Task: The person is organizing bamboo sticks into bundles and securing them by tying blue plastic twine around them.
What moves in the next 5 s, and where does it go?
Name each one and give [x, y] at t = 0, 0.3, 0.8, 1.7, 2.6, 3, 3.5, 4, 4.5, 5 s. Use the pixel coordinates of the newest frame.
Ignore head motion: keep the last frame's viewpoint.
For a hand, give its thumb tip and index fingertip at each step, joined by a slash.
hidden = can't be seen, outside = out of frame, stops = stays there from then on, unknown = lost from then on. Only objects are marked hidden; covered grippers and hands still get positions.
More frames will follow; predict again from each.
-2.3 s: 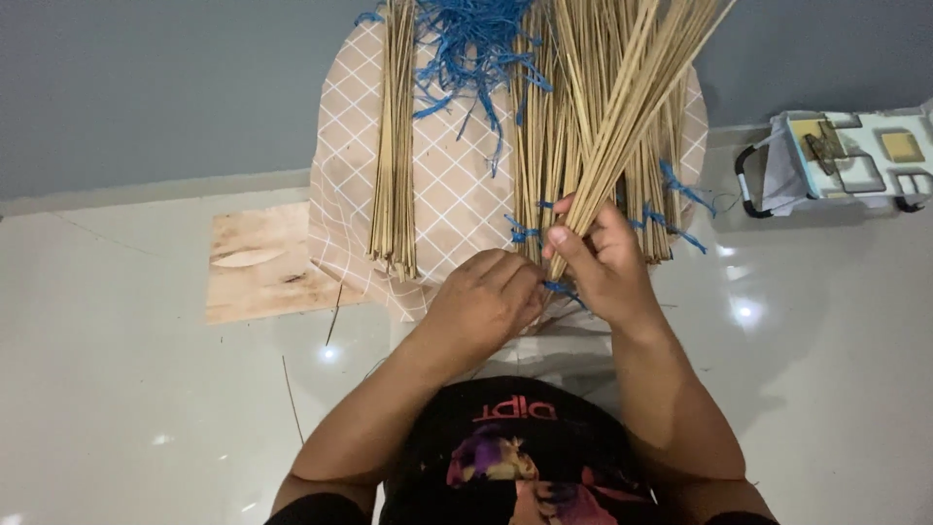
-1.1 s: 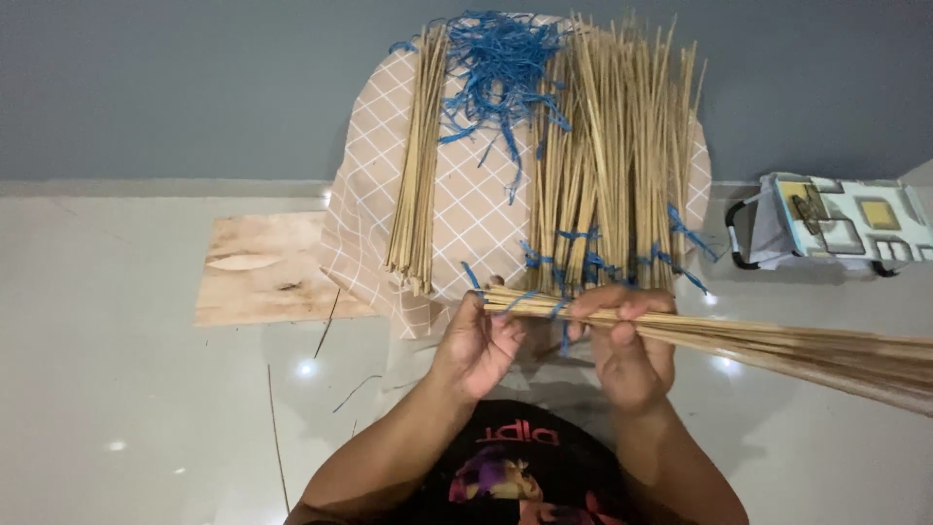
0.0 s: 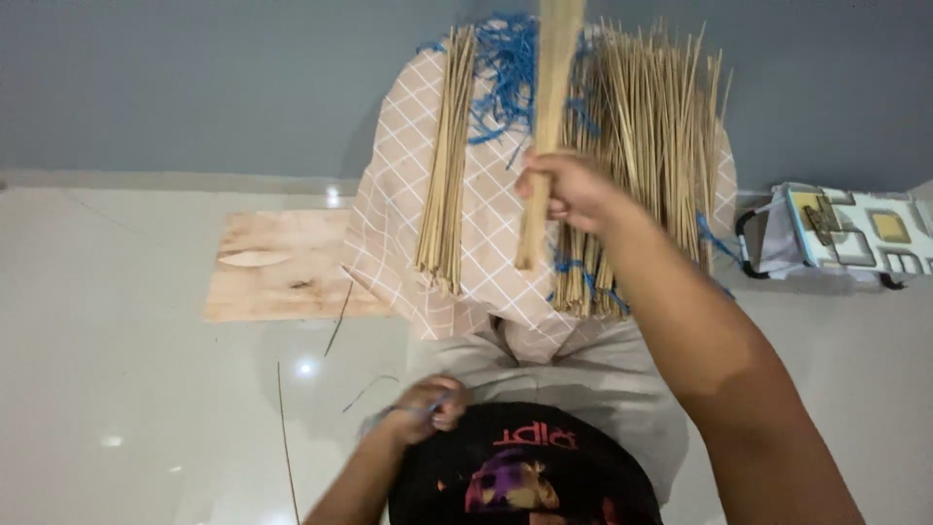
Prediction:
bundle of bamboo sticks: [554, 95] [480, 145] [479, 162] [475, 164] hidden hidden hidden hidden hidden hidden
bundle of bamboo sticks: hidden hidden hidden hidden hidden hidden hidden [684, 173] [668, 199] [721, 143]
piece of blue plastic twine: [415, 410] [441, 362] [429, 361] [429, 349] [459, 395] hidden hidden hidden hidden hidden
piece of blue plastic twine: hidden hidden hidden hidden hidden hidden hidden hidden [669, 302] [630, 301]
left hand: [453, 405]/[441, 409] [455, 398]/[445, 400] [451, 387]/[442, 391] [450, 382]/[442, 384] [455, 397]/[458, 417] [504, 136]/[495, 160] [492, 48]/[488, 62] [533, 248]/[534, 251] [542, 329]/[547, 340] [622, 321]/[620, 280]
right hand: [534, 169]/[524, 167] [482, 201]/[481, 206] [475, 211]/[485, 221] [470, 212]/[479, 194] [535, 288]/[524, 271] [670, 382]/[657, 367] [665, 391]/[648, 376] [652, 279]/[665, 251] [669, 282]/[679, 235] [628, 273]/[658, 233]

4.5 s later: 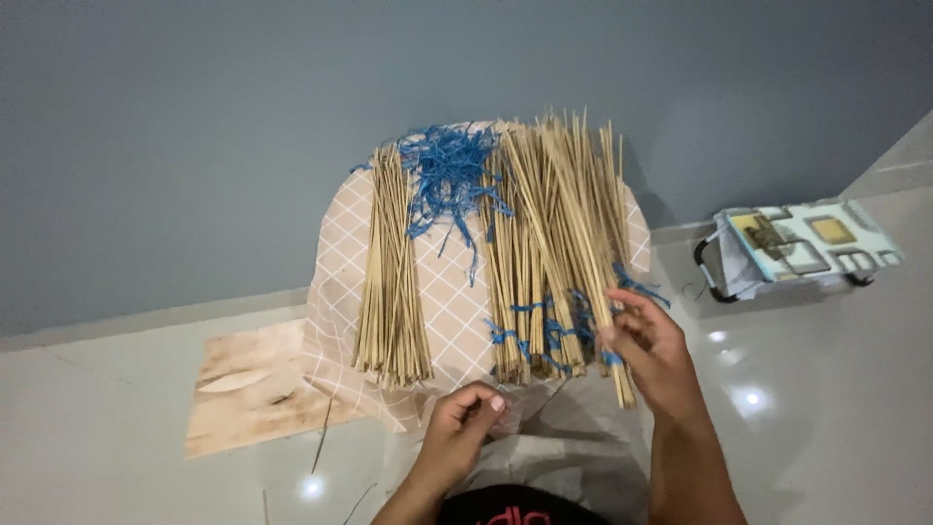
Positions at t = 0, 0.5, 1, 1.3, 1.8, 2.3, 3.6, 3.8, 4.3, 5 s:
bundle of bamboo sticks: [588, 262] [607, 214] [623, 236] [619, 250] [696, 352] [454, 197] [417, 255] [422, 256] hidden hidden
piece of blue plastic twine: [612, 357] [568, 366] [556, 371] [549, 383] [494, 358] hidden [462, 473] [464, 475] [491, 361] hidden
left hand: [498, 404]/[505, 414] [560, 388]/[549, 349] [552, 380]/[546, 363] [528, 373]/[533, 374] [460, 346]/[464, 351] [466, 436]/[473, 432] [474, 433]/[471, 434] [471, 433]/[471, 430] [456, 378]/[467, 369] [484, 206]/[479, 170]
right hand: [607, 338]/[608, 293] [565, 338]/[586, 295] [570, 334]/[561, 315] [572, 341]/[555, 322] [672, 353]/[635, 369] [452, 265]/[446, 281] [425, 292]/[442, 263] [431, 294]/[440, 282] [597, 355]/[591, 332] [643, 357]/[636, 346]

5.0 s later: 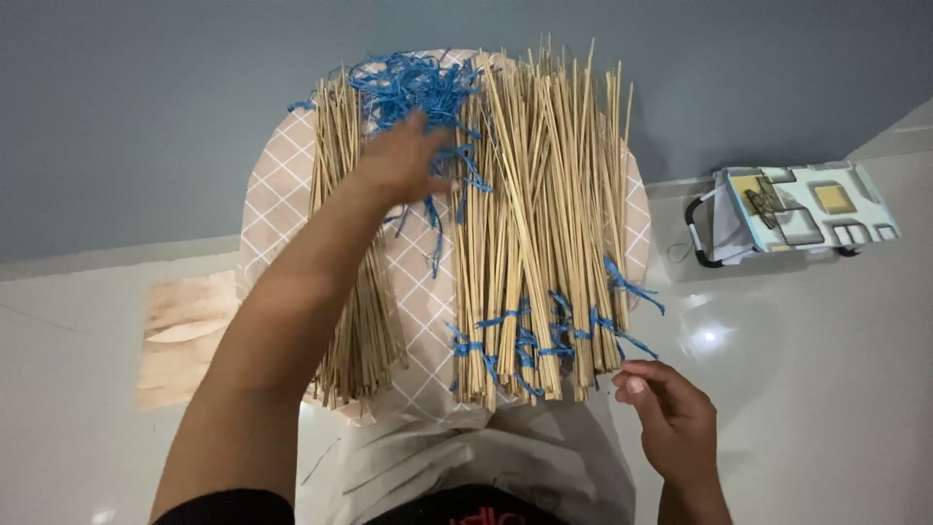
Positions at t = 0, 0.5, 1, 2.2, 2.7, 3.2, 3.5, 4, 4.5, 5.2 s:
bundle of bamboo sticks: [522, 226] [522, 226] [525, 239] [558, 268] [558, 286] [655, 317] [680, 410] [638, 244] [398, 215] hidden
piece of blue plastic twine: [551, 351] [551, 351] hidden [506, 403] [510, 420] [496, 422] [501, 420] hidden hidden hidden
left hand: [450, 184]/[444, 134] [424, 148]/[419, 115] [475, 358]/[471, 328] [496, 436]/[494, 412] [489, 442]/[496, 436] [473, 427]/[478, 429] [456, 403]/[462, 408] [397, 472]/[406, 467] [452, 452]/[453, 449] [447, 481]/[449, 479]
right hand: [632, 384]/[625, 369] [585, 385]/[584, 359] [547, 359]/[549, 314] [513, 381]/[506, 340] [513, 397]/[502, 367] [531, 412]/[525, 395] [599, 414]/[565, 433] [532, 311]/[519, 353] [419, 276]/[430, 288] [443, 382]/[477, 401]

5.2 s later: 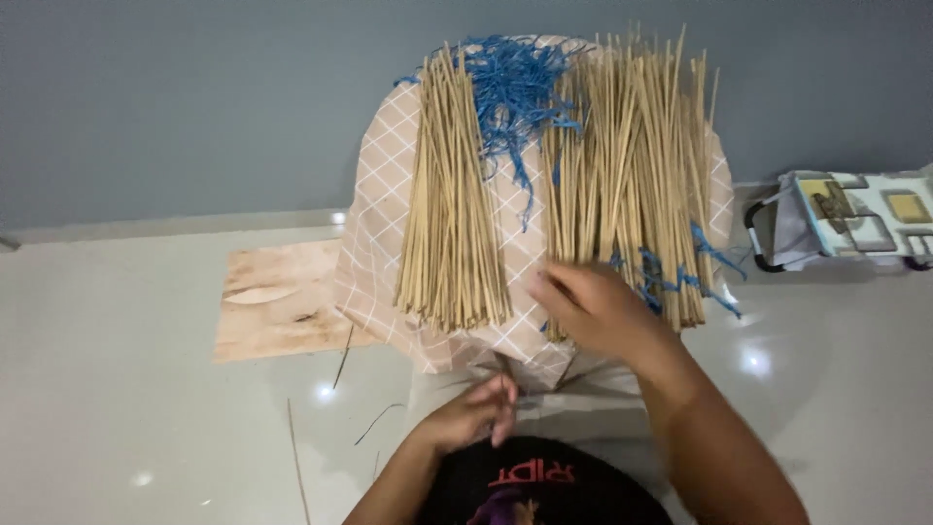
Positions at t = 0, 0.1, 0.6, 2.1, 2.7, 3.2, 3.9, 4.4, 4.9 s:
bundle of bamboo sticks: [615, 190] [615, 190] [615, 190] [598, 151] [635, 111] [779, 146] [729, 166] [725, 202] [717, 215]
piece of blue plastic twine: hidden [590, 260] [590, 260] [592, 276] [581, 278] [595, 331] [584, 365] [587, 384] [594, 381]
left hand: [507, 407]/[511, 403] [507, 414]/[507, 411] [486, 77]/[482, 42] [560, 326]/[568, 305] [583, 298]/[589, 276] [578, 344]/[584, 327] [573, 367]/[573, 358] [569, 393]/[568, 380] [577, 383]/[578, 382]
right hand: [533, 287]/[560, 309] [590, 319]/[599, 339] [675, 340]/[671, 362] [604, 294]/[617, 247] [576, 310]/[594, 263] [622, 288]/[619, 271] [609, 302]/[601, 300] [622, 314]/[612, 318] [642, 306]/[629, 316]

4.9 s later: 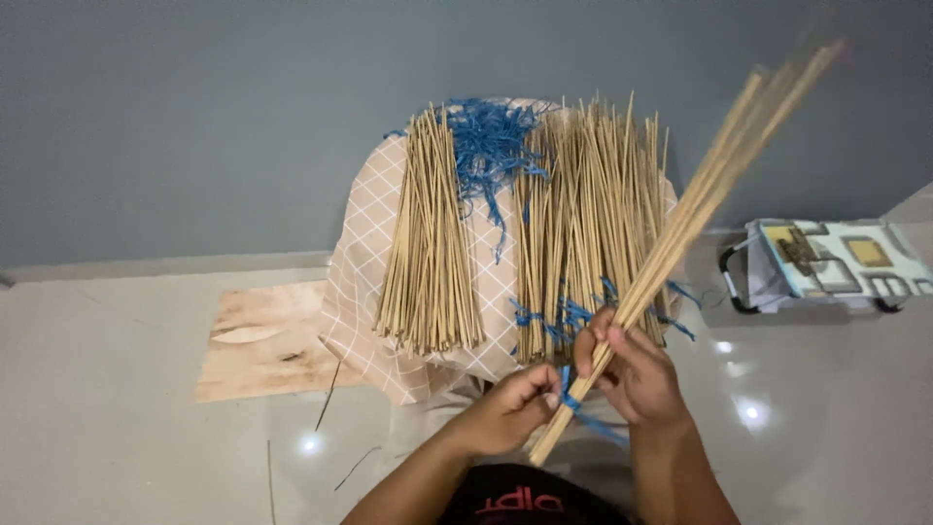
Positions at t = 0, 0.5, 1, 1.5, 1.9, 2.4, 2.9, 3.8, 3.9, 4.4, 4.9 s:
bundle of bamboo sticks: [674, 245] [686, 238] [720, 295] [714, 333] [686, 255] [470, 197] [467, 222] hidden hidden hidden hidden
piece of blue plastic twine: [571, 403] [576, 387] [548, 377] [569, 388] [447, 369] [506, 426] [503, 422] [511, 435] [437, 402] hidden hidden
left hand: [556, 406]/[557, 404] [560, 399]/[564, 384] [533, 356]/[537, 361] [534, 357]/[541, 359] [464, 373]/[462, 378] [511, 413]/[516, 413] [504, 416]/[510, 412] [501, 415]/[508, 411] [491, 326]/[494, 312] [463, 131]/[466, 116] [476, 295]/[480, 297]
right hand: [613, 329]/[601, 339] [612, 324]/[597, 328] [625, 329]/[610, 347] [658, 336]/[642, 370] [631, 292]/[622, 313] [467, 227]/[481, 247] [459, 247]/[483, 255] [518, 265]/[519, 249] [573, 283]/[561, 265] [689, 347]/[675, 336] [610, 329]/[606, 313]

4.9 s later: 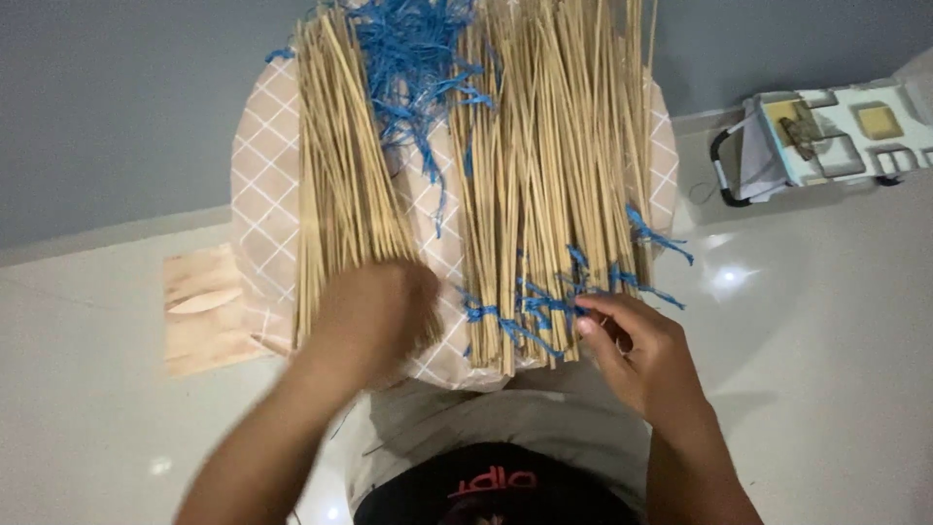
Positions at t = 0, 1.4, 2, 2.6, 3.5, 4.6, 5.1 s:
bundle of bamboo sticks: [485, 190] [426, 293] [400, 218] [600, 226] [566, 255] [625, 254] [653, 230]
piece of blue plastic twine: [487, 312] [447, 398] [430, 425] [458, 414] [496, 398] [487, 407] [484, 415]
left hand: [413, 295]/[421, 292] [421, 392]/[420, 339] [422, 421]/[416, 345] [478, 396]/[487, 342] [476, 410]/[485, 403] [480, 415]/[480, 408] [470, 431]/[473, 430]
right hand: [580, 325]/[574, 301] [501, 367]/[494, 337] [513, 374]/[507, 346] [501, 355]/[496, 284] [504, 355]/[501, 310] [518, 369]/[519, 307] [516, 369]/[520, 307]

